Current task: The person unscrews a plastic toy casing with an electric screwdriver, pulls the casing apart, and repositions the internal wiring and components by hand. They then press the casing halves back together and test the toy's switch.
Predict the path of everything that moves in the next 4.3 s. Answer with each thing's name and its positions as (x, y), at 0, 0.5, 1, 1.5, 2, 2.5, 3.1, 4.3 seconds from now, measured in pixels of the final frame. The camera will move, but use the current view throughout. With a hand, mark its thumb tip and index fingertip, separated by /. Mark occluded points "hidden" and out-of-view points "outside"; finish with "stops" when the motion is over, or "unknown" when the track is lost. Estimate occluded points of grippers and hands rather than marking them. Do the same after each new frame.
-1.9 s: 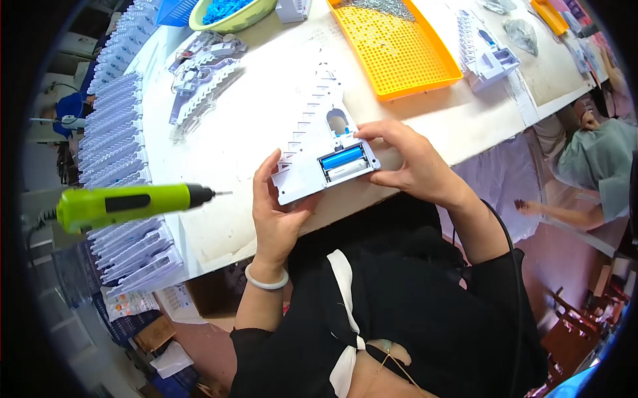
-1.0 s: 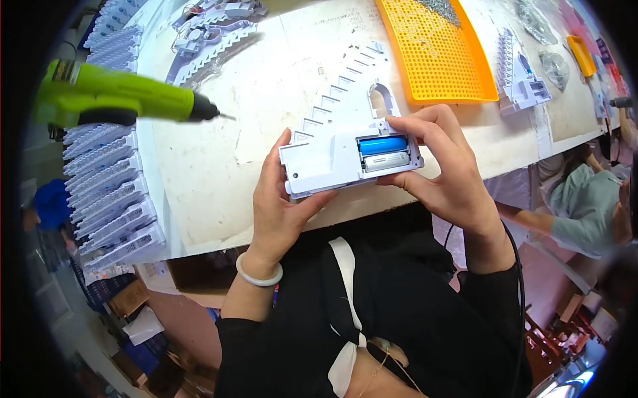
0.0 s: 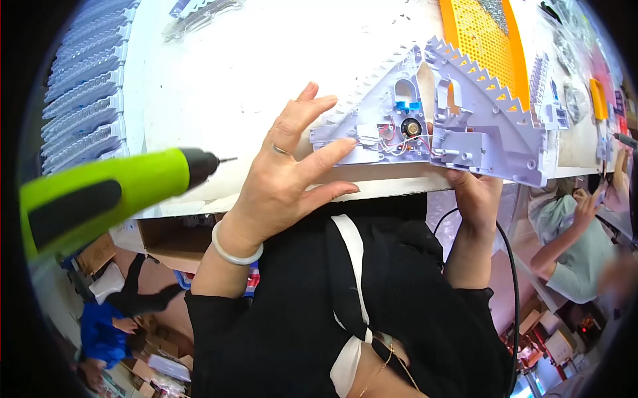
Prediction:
lavender toy casing half with batteries: (477, 124) (477, 119) (477, 117) (469, 105) (470, 105) (470, 104) stops
left hand: (350, 192)/(350, 151) (350, 187)/(344, 150) (346, 172)/(340, 148) (347, 179)/(334, 137) (341, 190)/(307, 127) (331, 164)/(312, 122) (325, 144)/(334, 115) (354, 133)/(365, 117)
right hand: (445, 170)/(457, 132) (445, 164)/(455, 134) (445, 162)/(453, 138) (460, 149)/(465, 137) (461, 147)/(465, 136) stops

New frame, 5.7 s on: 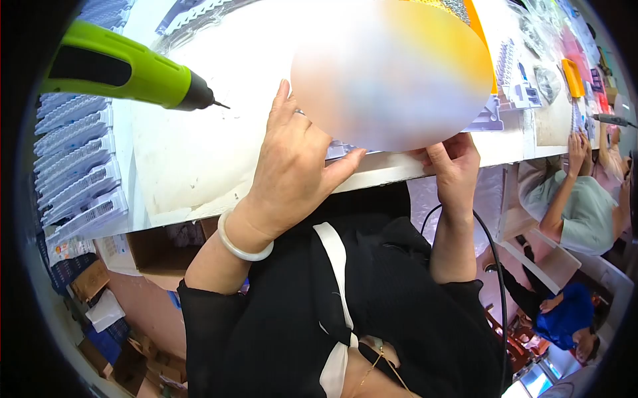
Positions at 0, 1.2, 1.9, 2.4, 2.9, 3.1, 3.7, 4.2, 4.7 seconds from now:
lavender toy casing half with batteries: (482, 119) (431, 94) stops
lavender toy casing half with wiring and speaker: hidden (347, 111) (347, 111) (347, 111) (347, 111) (347, 111) (347, 111) (347, 111) (361, 112)
left hand: (351, 149)/(357, 115) (405, 356)/(545, 141) unknown

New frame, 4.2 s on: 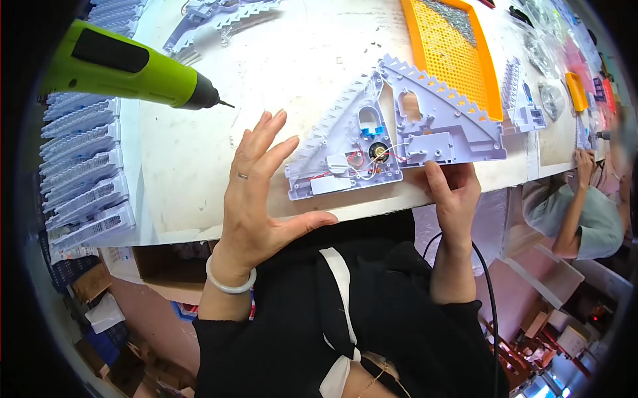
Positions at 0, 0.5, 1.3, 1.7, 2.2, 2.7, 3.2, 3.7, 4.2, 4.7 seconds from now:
lavender toy casing half with wiring and speaker: (351, 147) (368, 143) (376, 149) (356, 147) (356, 147) (356, 147) (356, 147) (356, 147) (356, 147) (373, 135)
left hand: (332, 221)/(295, 139) (353, 152)/(361, 129) (370, 133)/(363, 133) (335, 119)/(342, 107) (256, 163)/(269, 142) (284, 180)/(281, 167) (299, 183)/(289, 151) (307, 178)/(303, 148) (324, 191)/(321, 158) (366, 175)/(367, 167)
right hand: (425, 164)/(436, 146) (425, 166)/(435, 147) (421, 166)/(433, 149) (423, 164)/(435, 148) (430, 164)/(438, 147) (433, 161)/(437, 148) (433, 163)/(438, 150) (426, 167)/(436, 149) (422, 175)/(433, 159) (414, 178)/(429, 160)

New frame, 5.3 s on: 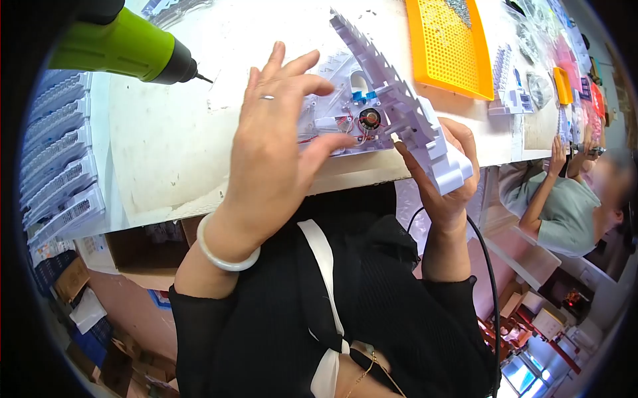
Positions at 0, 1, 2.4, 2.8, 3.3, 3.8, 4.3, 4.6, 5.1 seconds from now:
lavender toy casing half with batteries: (407, 107) (343, 105) (338, 114) (338, 115) (336, 116) (338, 115) (339, 113) stops
left hand: (335, 132)/(323, 88) (292, 167)/(293, 136) (293, 169)/(281, 137) (291, 169)/(284, 138) (292, 173)/(285, 144) (293, 172)/(285, 143) (297, 172)/(289, 145) (290, 170)/(286, 146) (285, 169)/(288, 150)
right hand: (400, 146)/(420, 118) (379, 150)/(404, 106) (380, 153)/(390, 121) (382, 150)/(390, 125) (382, 151)/(387, 132) (383, 151)/(389, 135) (383, 147)/(392, 130) (386, 150)/(392, 133) (392, 154)/(399, 136)

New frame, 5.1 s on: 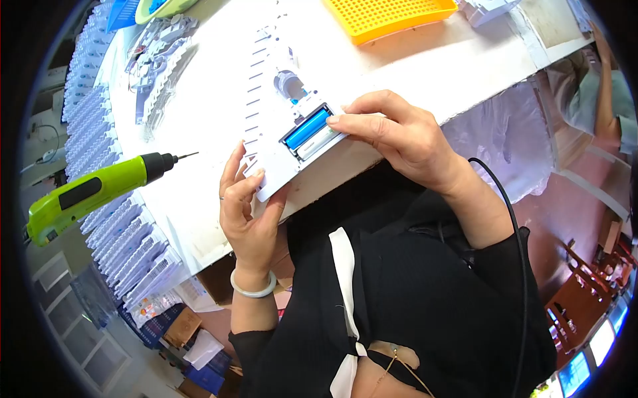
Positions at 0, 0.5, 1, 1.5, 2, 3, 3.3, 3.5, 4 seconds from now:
lavender toy casing half with batteries: (282, 124) (282, 116) (280, 119) (286, 125) (289, 129) (278, 133) (318, 92) (343, 78) (354, 74)
lavender toy casing half with wiring and speaker: hidden hidden hidden hidden hidden (253, 180) (253, 180) (296, 131) (315, 121)
left hand: (279, 188)/(261, 177) (279, 190)/(264, 178) (261, 152)/(251, 139) (273, 147)/(260, 130) (276, 153)/(261, 133) (243, 190)/(229, 163) (258, 150)/(250, 134) (285, 123)/(276, 110) (298, 111)/(301, 100)
right hand: (357, 134)/(334, 118) (342, 147)/(328, 121) (341, 139)/(322, 116) (347, 165)/(331, 112) (332, 122)/(316, 73) (318, 165)/(283, 115) (333, 152)/(330, 80) (355, 133)/(356, 70) (361, 127)/(358, 71)

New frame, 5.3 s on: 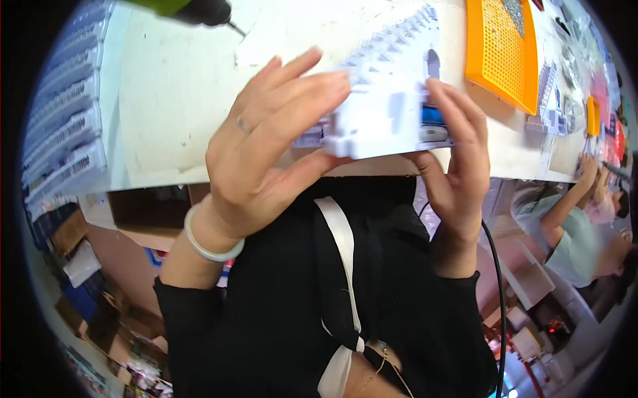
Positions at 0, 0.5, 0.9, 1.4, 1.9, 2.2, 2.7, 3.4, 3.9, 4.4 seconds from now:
lavender toy casing half with batteries: (387, 99) (461, 94) (377, 110) (432, 85) (459, 89) (455, 88) (378, 103) (376, 92) stops
lavender toy casing half with wiring and speaker: (311, 134) (311, 134) (311, 134) (311, 134) (410, 101) (405, 90) hidden hidden hidden hidden
left hand: (327, 152)/(334, 74) (299, 122)/(290, 67) (327, 183)/(292, 87) (349, 148)/(363, 129) (384, 132)/(394, 121) (378, 127)/(402, 107) (327, 165)/(312, 78) (299, 153)/(302, 120) (296, 150)/(295, 120) (303, 149)/(297, 119)
right hand: (408, 147)/(436, 87) (436, 147)/(475, 89) (400, 156)/(409, 110) (431, 142)/(472, 87) (448, 142)/(483, 90) (443, 149)/(482, 92) (395, 162)/(431, 110) (413, 156)/(438, 101) (418, 157)/(438, 98) (419, 157)/(438, 98)

